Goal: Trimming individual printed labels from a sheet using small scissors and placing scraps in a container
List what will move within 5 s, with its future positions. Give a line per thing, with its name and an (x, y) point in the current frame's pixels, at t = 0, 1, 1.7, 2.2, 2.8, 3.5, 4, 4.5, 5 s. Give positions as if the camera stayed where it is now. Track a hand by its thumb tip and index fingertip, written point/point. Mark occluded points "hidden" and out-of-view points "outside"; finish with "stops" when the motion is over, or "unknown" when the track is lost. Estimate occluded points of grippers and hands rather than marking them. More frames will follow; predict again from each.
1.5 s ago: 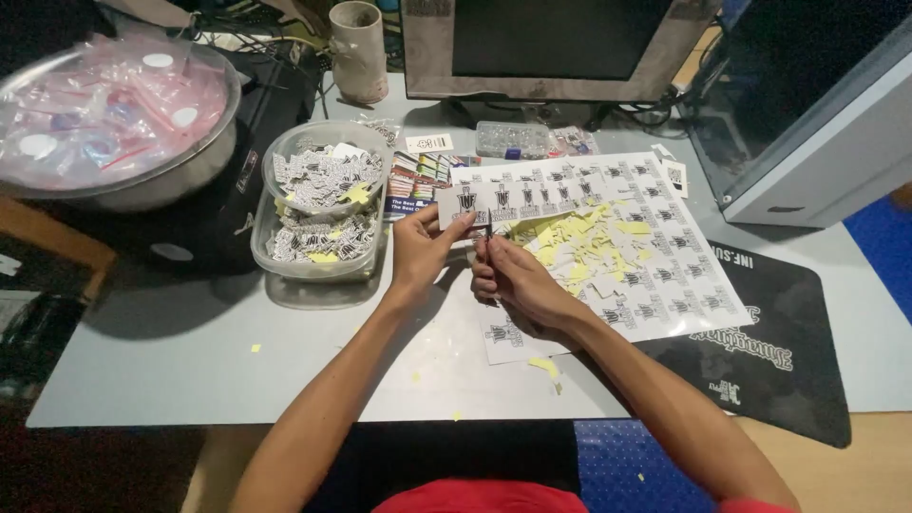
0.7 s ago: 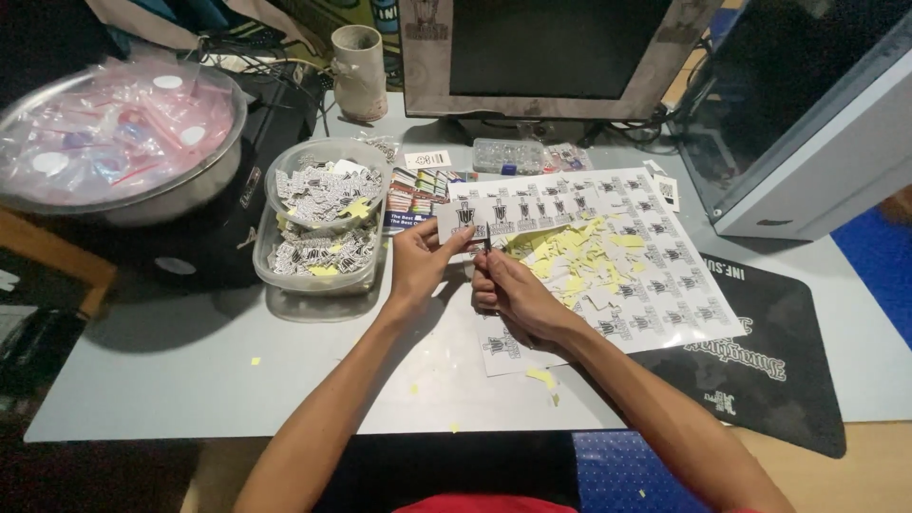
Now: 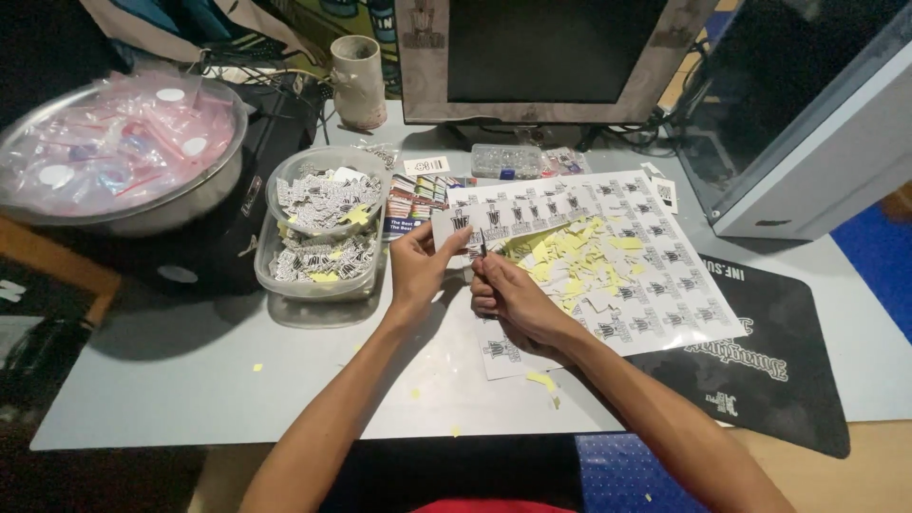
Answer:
small black thread snips: (483, 248) (489, 246) (489, 242) (493, 236) (524, 231) (589, 214) (531, 242) (538, 227) (560, 215)
single printed label piece: hidden hidden (463, 241) (453, 233) (471, 246) (541, 201) (492, 239) (506, 227) (523, 215)
left hand: (474, 232)/(460, 219) (480, 248)/(467, 236) (479, 251)/(465, 237) (471, 240)/(460, 233) (490, 250)/(483, 237) (521, 297)/(512, 255) (478, 292)/(472, 263) (476, 286)/(471, 262) (470, 280)/(467, 259)
right hand: (486, 256)/(467, 268) (493, 251)/(479, 265) (496, 245)/(485, 266) (499, 244)/(479, 259) (494, 247)/(490, 245) (562, 210)/(552, 203) (512, 247)/(501, 241) (518, 230)/(504, 225) (540, 221)/(530, 216)

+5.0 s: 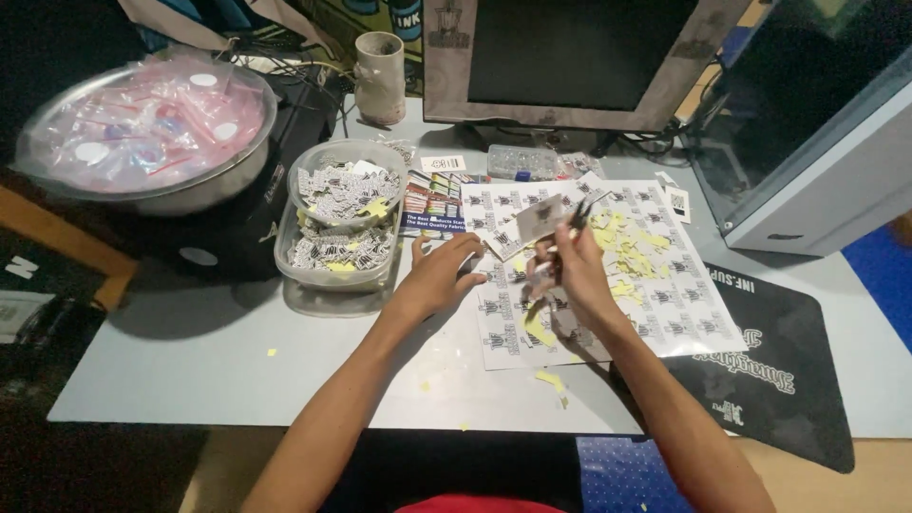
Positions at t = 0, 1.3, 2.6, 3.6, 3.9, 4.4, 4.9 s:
small black thread snips: (579, 218) (550, 227) (511, 248) (521, 250) stops
single printed label piece: (542, 217) (513, 233) (481, 235) (489, 244) stops
left hand: (485, 278)/(482, 258) (499, 235)/(490, 206) (500, 241)/(495, 223) (511, 252)/(506, 238) stops
right hand: (558, 223)/(548, 217) (538, 237)/(528, 239) (512, 261)/(484, 253) (528, 260)/(505, 276) stops

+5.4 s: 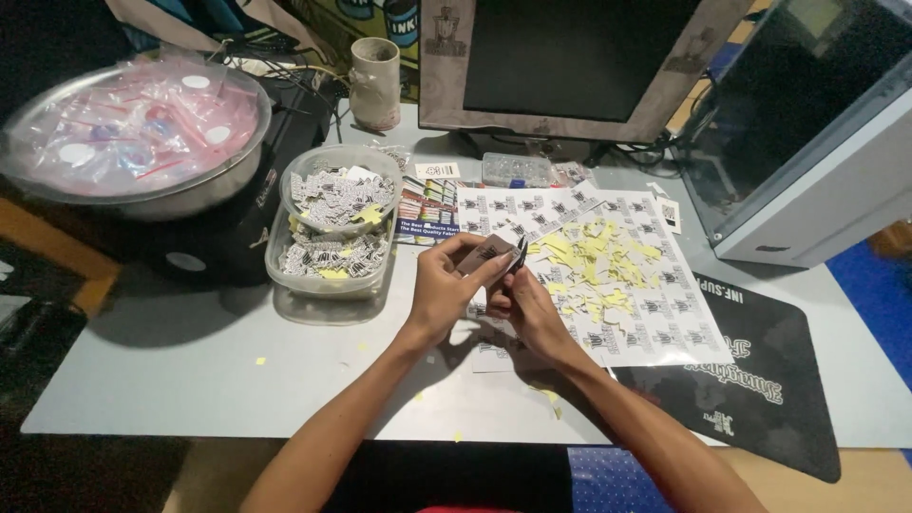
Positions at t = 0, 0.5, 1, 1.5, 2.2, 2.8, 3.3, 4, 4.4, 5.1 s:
single printed label piece: (486, 254) (482, 242) stops
left hand: (508, 263)/(501, 248) (502, 258)/(496, 233) (503, 258)/(500, 240) (504, 254)/(497, 235) (501, 254)/(493, 233) (499, 255)/(491, 230) (498, 254)/(488, 228) (499, 252)/(490, 230) (500, 257)/(492, 235) (498, 259)/(493, 237)

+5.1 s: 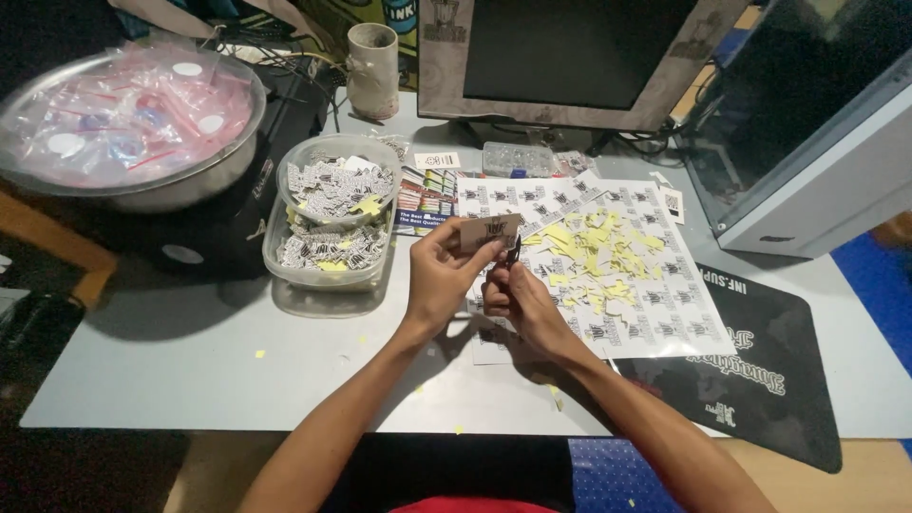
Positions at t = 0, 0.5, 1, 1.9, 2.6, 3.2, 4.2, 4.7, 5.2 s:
single printed label piece: (489, 232) (489, 233) (489, 233) (488, 235) (490, 227) (493, 224) (500, 216) stops

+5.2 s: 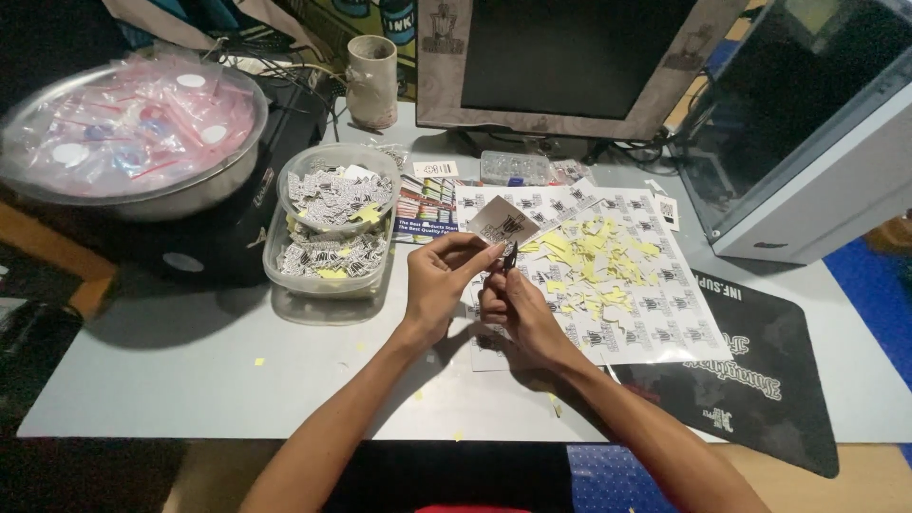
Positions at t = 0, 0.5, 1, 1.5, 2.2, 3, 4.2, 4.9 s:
single printed label piece: (503, 222) (506, 223) (514, 227) (514, 228) (514, 229) (517, 230) (508, 223) (489, 236)

